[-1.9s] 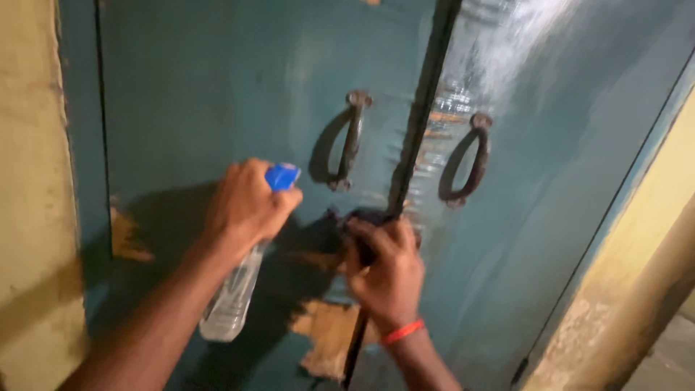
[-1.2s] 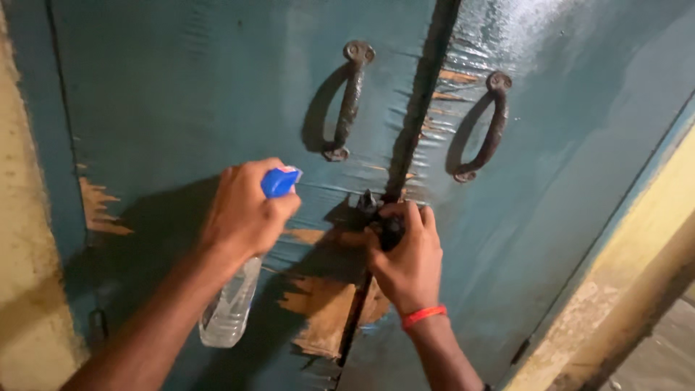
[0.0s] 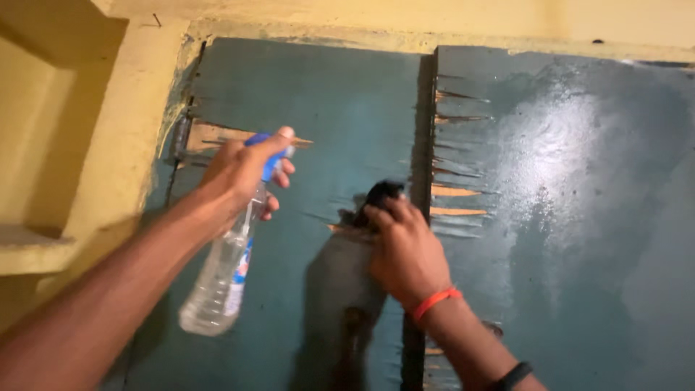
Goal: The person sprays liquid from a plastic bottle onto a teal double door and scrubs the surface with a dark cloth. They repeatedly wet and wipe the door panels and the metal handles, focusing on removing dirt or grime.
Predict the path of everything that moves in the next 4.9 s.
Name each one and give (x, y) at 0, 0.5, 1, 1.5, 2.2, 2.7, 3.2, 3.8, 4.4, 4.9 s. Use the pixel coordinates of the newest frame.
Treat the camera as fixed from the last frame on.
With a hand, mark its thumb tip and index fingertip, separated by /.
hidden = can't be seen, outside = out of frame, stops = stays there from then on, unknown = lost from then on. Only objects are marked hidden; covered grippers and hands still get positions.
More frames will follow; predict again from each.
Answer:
clear spray bottle with blue nozzle: (235, 241) (223, 221) (253, 239) (255, 240) (153, 296) outside outside outside outside outside
dark cleaning cloth: (379, 200) (379, 186) (347, 214) (380, 152) (376, 177) (293, 256) outside outside outside (239, 365)
left hand: (281, 129)/(280, 167) (302, 138)/(295, 169) (305, 172)/(302, 190) (299, 170)/(292, 187) (225, 224)/(212, 231) (194, 338)/(193, 308) outside outside outside outside
right hand: (383, 238)/(367, 207) (374, 206)/(370, 188) (355, 224)/(352, 208) (381, 174)/(372, 155) (371, 196)/(365, 179) (296, 286)/(281, 271) outside outside outside (238, 379)/(237, 357)

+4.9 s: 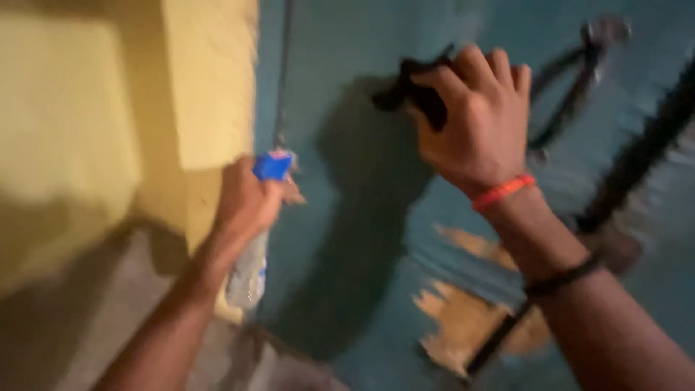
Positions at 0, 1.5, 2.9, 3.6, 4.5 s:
clear spray bottle with blue nozzle: (256, 244) outside outside outside outside
dark cleaning cloth: (418, 89) outside outside outside outside
left hand: (284, 176)/(290, 185) outside outside outside outside
right hand: (413, 104)/(420, 77) outside outside outside outside

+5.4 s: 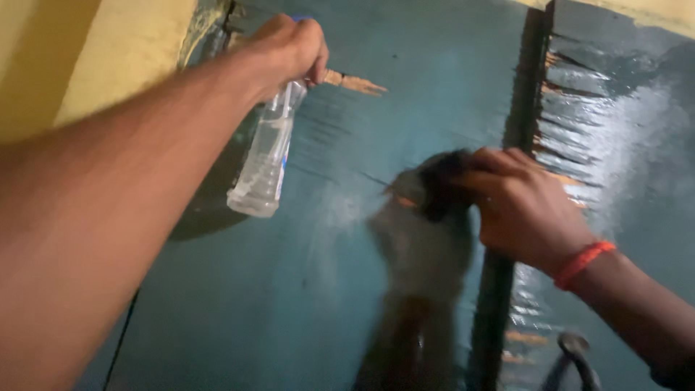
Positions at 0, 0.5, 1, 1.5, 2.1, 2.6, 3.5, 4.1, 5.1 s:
clear spray bottle with blue nozzle: (276, 125) (254, 321) outside outside outside outside outside outside outside
dark cleaning cloth: (443, 182) (431, 239) (437, 342) outside outside outside outside outside outside
left hand: (312, 46)/(318, 73) (313, 204)/(301, 226) (326, 336)/(314, 352) outside outside outside outside outside outside
right hand: (480, 207)/(448, 185) (427, 263)/(440, 236) (419, 348)/(437, 358) outside outside outside outside outside outside

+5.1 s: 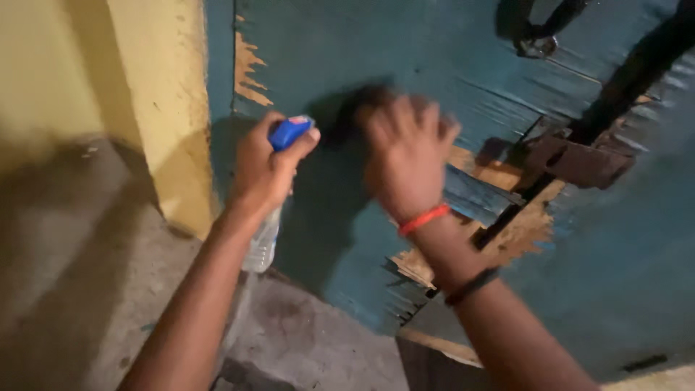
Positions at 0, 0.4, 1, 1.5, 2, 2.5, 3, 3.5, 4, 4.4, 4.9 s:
clear spray bottle with blue nozzle: (270, 217) (279, 130) outside outside outside outside outside outside outside outside (404, 21)
dark cleaning cloth: (364, 109) (342, 180) outside outside outside outside outside outside outside outside (526, 51)
left hand: (315, 131)/(303, 135) (342, 19)/(327, 25) outside unknown
right hand: (391, 154)/(373, 125) (351, 205)/(342, 193) outside outside outside outside outside outside outside outside (525, 75)/(522, 64)

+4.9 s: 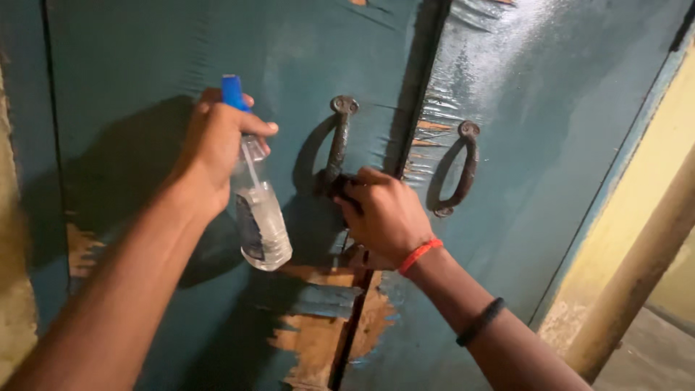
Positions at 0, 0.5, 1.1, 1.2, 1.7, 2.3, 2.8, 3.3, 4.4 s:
clear spray bottle with blue nozzle: (252, 182) (222, 278) outside outside outside outside outside outside outside
dark cleaning cloth: (343, 188) (349, 198) (399, 324) (385, 351) (362, 367) (389, 367) (392, 338) (400, 296) outside
left hand: (270, 120)/(251, 102) (250, 192)/(250, 200) (341, 325)/(344, 354) (343, 332)/(353, 365) outside outside (347, 375)/(351, 388) (352, 325)/(350, 347) (347, 336)/(350, 358)
right hand: (348, 203)/(344, 195) (341, 205)/(345, 195) (395, 336)/(403, 321) (379, 360)/(386, 348) outside/(366, 369) (388, 383)/(385, 366) (401, 355)/(399, 337) (408, 315)/(409, 304) outside

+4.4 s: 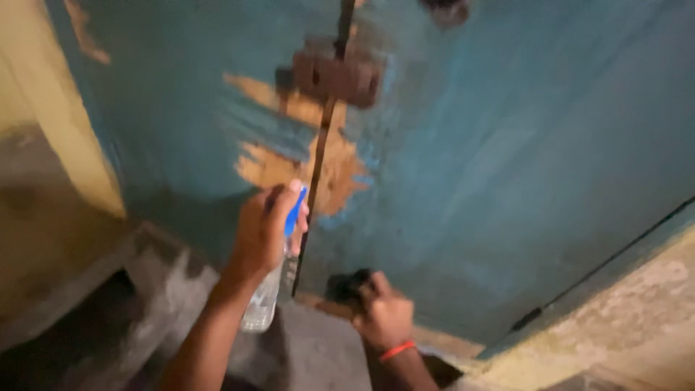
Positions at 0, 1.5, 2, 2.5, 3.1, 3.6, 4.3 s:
clear spray bottle with blue nozzle: (275, 267) hidden hidden outside outside outside outside
dark cleaning cloth: (356, 285) hidden hidden outside hidden hidden hidden

